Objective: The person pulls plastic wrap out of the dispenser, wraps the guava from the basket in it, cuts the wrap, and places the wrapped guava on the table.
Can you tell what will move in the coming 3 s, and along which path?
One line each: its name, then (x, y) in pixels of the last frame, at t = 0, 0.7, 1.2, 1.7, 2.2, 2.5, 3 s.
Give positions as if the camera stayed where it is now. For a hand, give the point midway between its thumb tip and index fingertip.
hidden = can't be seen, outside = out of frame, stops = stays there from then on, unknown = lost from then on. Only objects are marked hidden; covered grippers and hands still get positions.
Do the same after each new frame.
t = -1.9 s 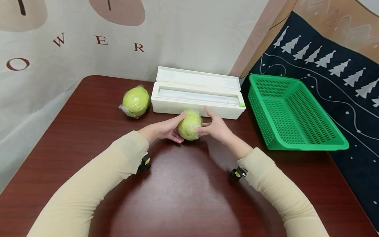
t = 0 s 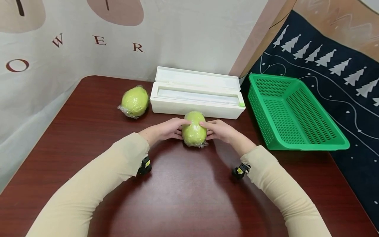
green guava wrapped in plastic: (194, 129) (185, 125) (154, 107) (110, 95) (98, 115) (102, 119) (100, 122)
left hand: (184, 123) (170, 118) (140, 99) (93, 87) (82, 107) (85, 111) (81, 100)
right hand: (196, 125) (187, 123) (158, 106) (118, 95) (105, 113) (106, 116) (119, 112)

